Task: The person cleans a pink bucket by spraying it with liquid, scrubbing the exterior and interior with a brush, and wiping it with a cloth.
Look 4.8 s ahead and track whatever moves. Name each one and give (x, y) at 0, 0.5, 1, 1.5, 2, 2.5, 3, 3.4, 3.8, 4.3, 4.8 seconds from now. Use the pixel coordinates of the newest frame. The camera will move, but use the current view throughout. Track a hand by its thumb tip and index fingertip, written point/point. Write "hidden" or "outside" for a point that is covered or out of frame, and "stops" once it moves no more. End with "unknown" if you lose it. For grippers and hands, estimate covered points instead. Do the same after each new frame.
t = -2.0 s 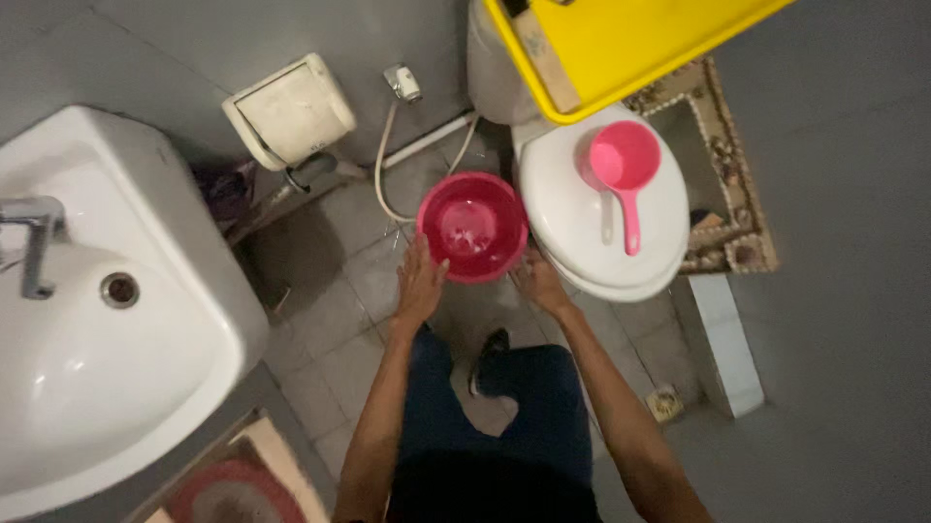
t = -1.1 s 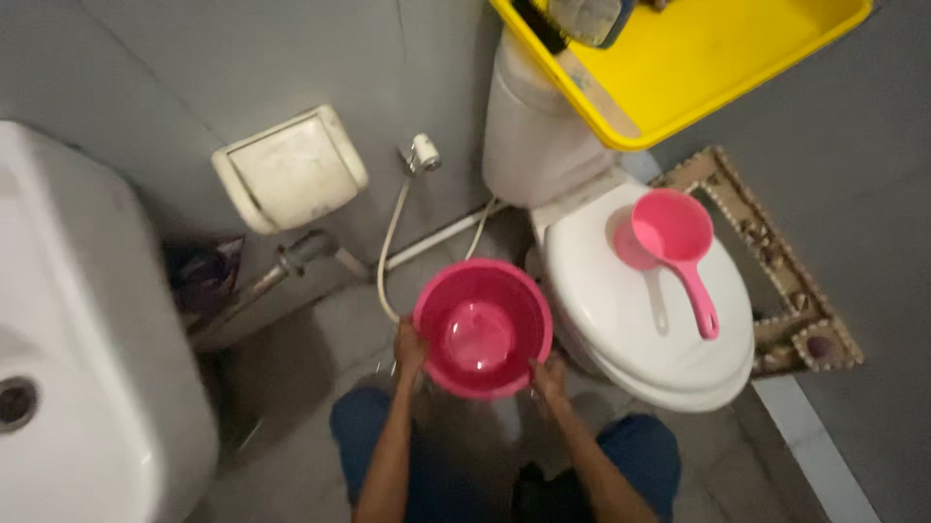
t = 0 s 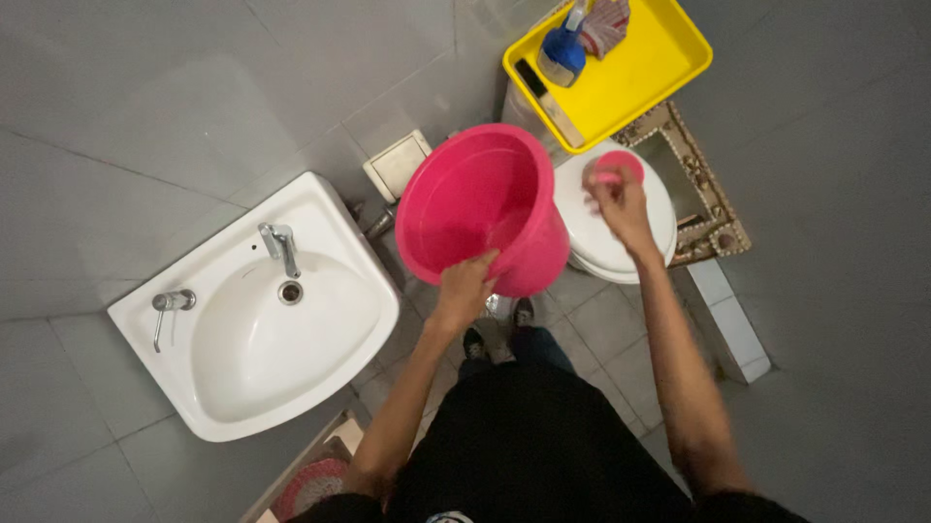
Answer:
pink bucket: (483, 209) (521, 269) (531, 273) (530, 289) (539, 328) (545, 353) (495, 341) (474, 337) (474, 329) (489, 332) (468, 327)
blue spray bottle: (564, 46) (582, 91) (624, 120) (629, 452) outside outside outside outside outside outside outside
left hand: (496, 276)/(496, 249) (486, 288)/(482, 277) (459, 277)/(469, 276) (442, 300)/(464, 288) (462, 333)/(477, 306) (490, 375)/(485, 313) (460, 361)/(448, 320) (459, 361)/(441, 319) (451, 352)/(439, 320) (443, 343)/(436, 321) (438, 347)/(416, 311)
right hand: (593, 178)/(599, 174) (560, 91)/(610, 38) (634, 88)/(665, 60) (617, 384)/(614, 371) (552, 450)/(553, 448) (594, 471)/(587, 477) (592, 483)/(587, 489) (551, 478)/(553, 485) (528, 466)/(533, 476) (562, 457)/(562, 469) (564, 470)/(562, 477)

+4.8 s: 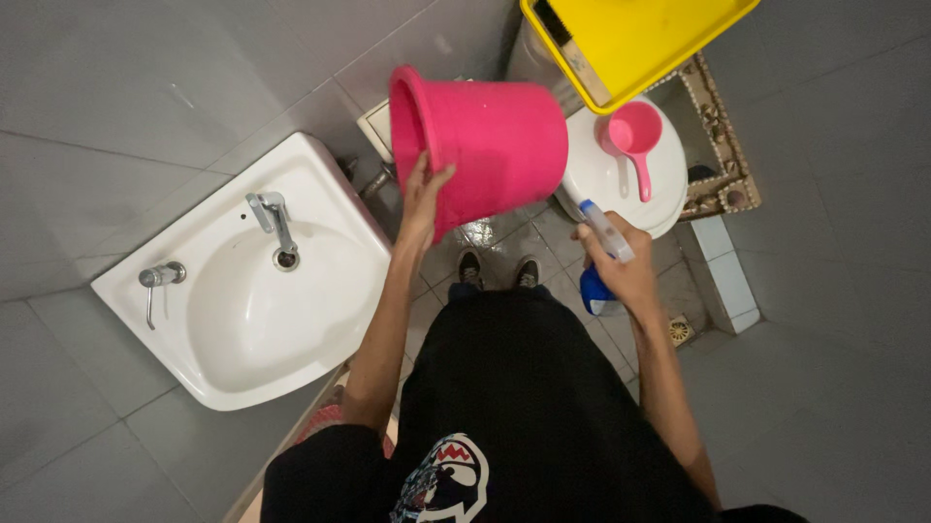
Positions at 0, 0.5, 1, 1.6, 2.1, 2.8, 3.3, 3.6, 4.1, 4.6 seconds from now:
pink bucket: (477, 148) (483, 149) (487, 148) (465, 156) (471, 145) (492, 149) (490, 147) (482, 151) (459, 151) (450, 127)
blue spray bottle: (604, 269) (573, 267) (590, 259) (609, 261) (619, 270) (581, 272) (619, 263) (646, 237) outside outside
left hand: (452, 169)/(426, 150) (445, 154)/(441, 146) (456, 175)/(432, 141) (451, 167)/(441, 157) (437, 158)/(428, 151) (446, 163)/(435, 145) (455, 168)/(428, 142) (438, 164)/(425, 146) (409, 162)/(400, 145) (406, 144)/(399, 133)
right hand: (582, 229)/(582, 240) (547, 235)/(555, 246) (569, 224)/(567, 231) (590, 219)/(590, 233) (604, 223)/(601, 231) (560, 234)/(564, 243) (609, 214)/(606, 215) (669, 191)/(652, 195) outside outside

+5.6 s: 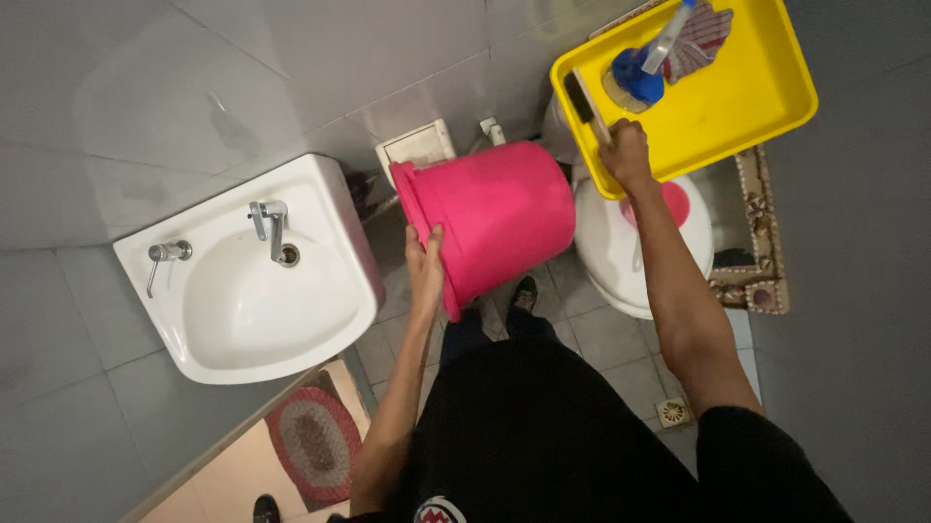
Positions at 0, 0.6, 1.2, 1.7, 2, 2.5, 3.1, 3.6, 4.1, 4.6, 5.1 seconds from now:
pink bucket: (484, 221) (504, 248) (519, 283) (544, 282) (558, 281) (529, 277) (526, 271) (516, 264) (529, 278) (533, 278) (539, 275)
wooden scrub brush: (594, 116) (543, 271) (577, 271) (511, 292) (512, 278) (586, 275) (521, 327) (615, 263) (634, 265) (544, 283) (488, 326)
left hand: (437, 225)/(425, 209) (441, 254)/(450, 236) (470, 289)/(467, 268) (476, 278)/(492, 286) (471, 282)/(491, 272) (469, 285)/(490, 273) (440, 280)/(457, 257) (444, 284)/(467, 269) (464, 301)/(483, 289) (467, 297)/(488, 295) (458, 289)/(485, 287)
right hand: (604, 144)/(613, 127) (568, 309)/(567, 275) (571, 313)/(570, 293) (517, 341)/(519, 312) (511, 330)/(517, 298) (597, 313)/(568, 296) (538, 370)/(531, 348) (619, 317)/(605, 297) (628, 304)/(615, 319) (558, 329)/(553, 325) (499, 366)/(504, 332)

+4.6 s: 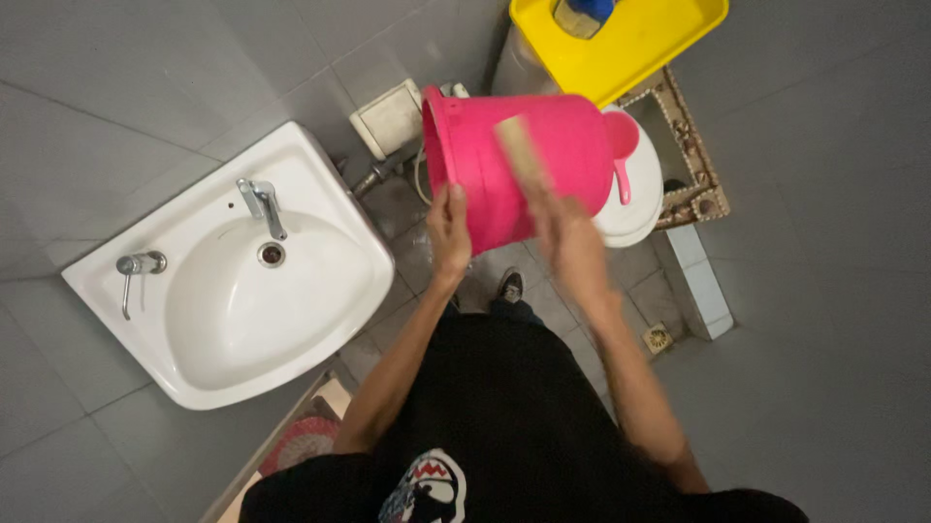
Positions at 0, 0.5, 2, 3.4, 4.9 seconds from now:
wooden scrub brush: (527, 164) (478, 209) (520, 163) (557, 132) (633, 142)
left hand: (455, 194)/(474, 195) (445, 195)/(470, 194) (459, 187)/(469, 170) (482, 232)/(464, 193) (471, 236)/(459, 205)
right hand: (547, 204)/(542, 209) (498, 249)/(496, 211) (547, 205)/(535, 193) (555, 179)/(554, 152) (609, 195)/(625, 166)

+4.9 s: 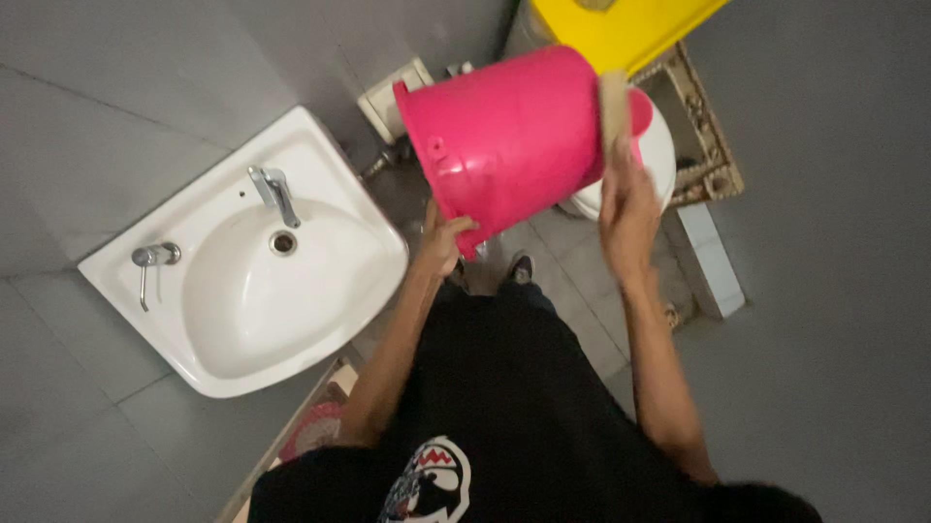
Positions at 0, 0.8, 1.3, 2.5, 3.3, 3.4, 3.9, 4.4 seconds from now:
pink bucket: (502, 142) (504, 153) (474, 134) (478, 109) (495, 96) (498, 97) (509, 110) (499, 134)
blue spray bottle: outside outside outside outside (591, 201) (577, 214) (550, 251) (611, 252)
wooden scrub brush: (615, 122) (590, 26) outside outside stops
left hand: (469, 227)/(456, 196) (468, 216)/(451, 182) (443, 176)/(439, 166) (435, 155)/(438, 146) (430, 137)/(452, 128) (433, 137)/(457, 127) (444, 139)/(464, 129) (461, 170)/(444, 134)
right hand: (605, 179)/(620, 149) (603, 111)/(615, 81) (596, 16)/(592, 0) outside (568, 135)/(570, 151) (554, 149)/(556, 171) (521, 200)/(529, 214) (617, 176)/(607, 197)

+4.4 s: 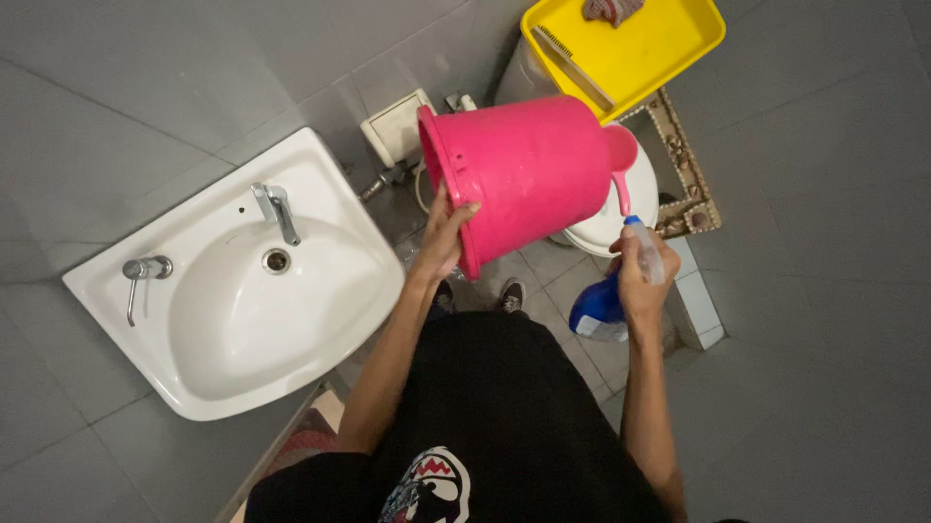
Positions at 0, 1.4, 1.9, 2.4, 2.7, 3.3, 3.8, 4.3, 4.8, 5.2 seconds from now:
pink bucket: (514, 177) (507, 180) (511, 189) (484, 202) (472, 198) (467, 175) (469, 169) (466, 164) (476, 182) (486, 180)
blue spray bottle: (611, 295) (592, 296) (576, 295) (656, 141) (620, 30) (571, 5) (574, 15) stops
wooden scrub brush: (572, 67) (572, 67) (572, 67) (572, 67) (572, 67) (572, 67) (551, 33) (588, 47) (508, 181) (478, 196)
left hand: (476, 209)/(460, 171) (479, 234)/(456, 184) (477, 208)/(455, 192) (465, 231)/(450, 199) (441, 201)/(442, 190) (423, 187)/(427, 180) (427, 181)/(419, 176) (434, 210)/(425, 199) (436, 207)/(461, 205) (435, 208)/(459, 216)
right hand: (625, 231)/(614, 247) (605, 230)/(594, 251) (579, 239)/(572, 255) (693, 81)/(722, 65) outside outside (571, 88)/(581, 65) (609, 120)/(620, 83) (534, 220)/(529, 200) (517, 237)/(504, 240)

